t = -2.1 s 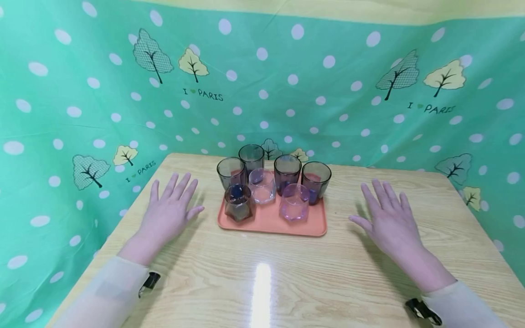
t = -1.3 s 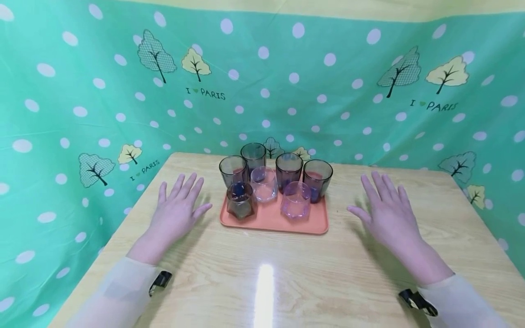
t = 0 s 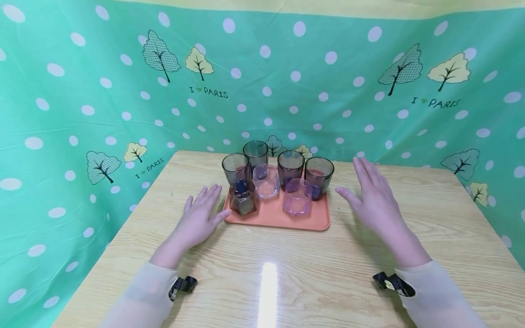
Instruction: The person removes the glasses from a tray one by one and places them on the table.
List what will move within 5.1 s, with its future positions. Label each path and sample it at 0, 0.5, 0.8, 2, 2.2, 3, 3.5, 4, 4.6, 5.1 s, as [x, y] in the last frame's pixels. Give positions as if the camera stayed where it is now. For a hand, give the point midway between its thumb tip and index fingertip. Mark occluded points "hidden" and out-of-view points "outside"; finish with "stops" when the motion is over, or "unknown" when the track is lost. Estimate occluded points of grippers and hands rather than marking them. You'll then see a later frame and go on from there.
tall smoky gray glass: [318, 178] [318, 178] [318, 178] [318, 178] [318, 178] [319, 178] [332, 170] [344, 165] [348, 168] [348, 168]
left hand: [220, 199] [222, 203] [225, 206] stops
right hand: [346, 170] [340, 163] [336, 161] [318, 165] [318, 166] [319, 169] [333, 160] [347, 155] [352, 157] [353, 157]

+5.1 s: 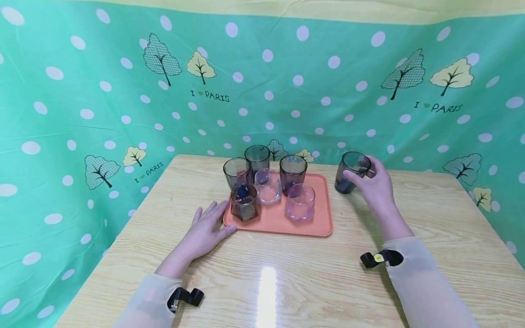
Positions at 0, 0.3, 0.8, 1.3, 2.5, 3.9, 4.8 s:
right hand: [356, 161] [355, 161] [353, 161] [354, 161] [349, 146] [292, 156] [290, 161]

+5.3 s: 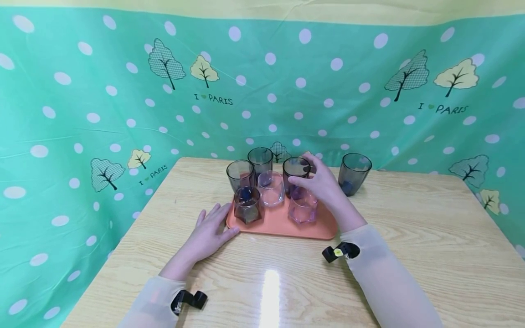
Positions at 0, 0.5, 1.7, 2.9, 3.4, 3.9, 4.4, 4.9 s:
tall smoky gray glass: [296, 176] [296, 176] [309, 161] [355, 172] [375, 181] [384, 181] stops
right hand: [294, 166] [294, 166] [309, 148] [360, 156] [380, 166] [391, 165] stops

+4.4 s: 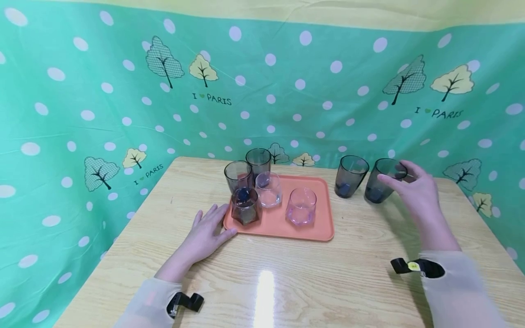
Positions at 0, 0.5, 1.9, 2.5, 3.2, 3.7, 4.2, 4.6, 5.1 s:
right hand: [392, 165] [389, 165] [389, 165] [369, 142] [294, 136] [265, 143] [256, 153] [253, 156] [254, 157]

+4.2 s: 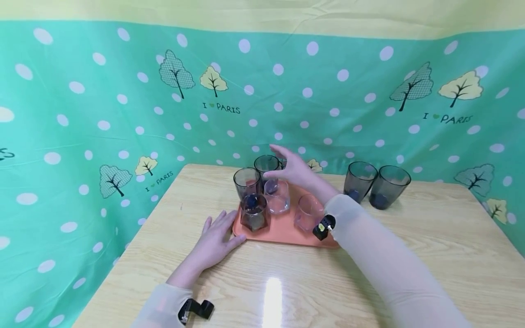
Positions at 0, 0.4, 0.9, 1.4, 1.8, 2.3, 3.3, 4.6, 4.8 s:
tall smoky gray glass: [267, 173] [267, 173] [268, 173] [269, 173] [275, 165] [294, 154] [364, 175] [428, 193] [433, 192]
right hand: [264, 159] [262, 162] [262, 163] [264, 163] [271, 154] [292, 142] [364, 157] [435, 176] [441, 175]

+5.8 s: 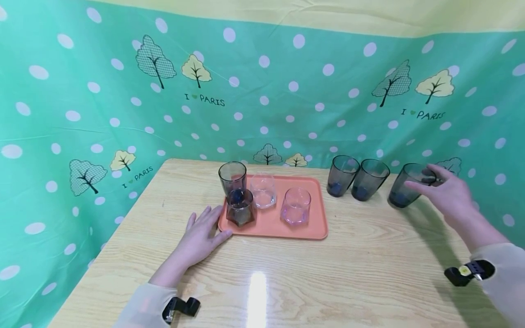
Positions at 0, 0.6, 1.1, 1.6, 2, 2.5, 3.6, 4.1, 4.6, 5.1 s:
tall smoky gray glass: [410, 185] [401, 185] stops
right hand: [420, 172] [411, 172] [407, 172] [407, 171] [408, 168] [397, 146] [294, 139] [260, 147] [236, 158] [229, 166]

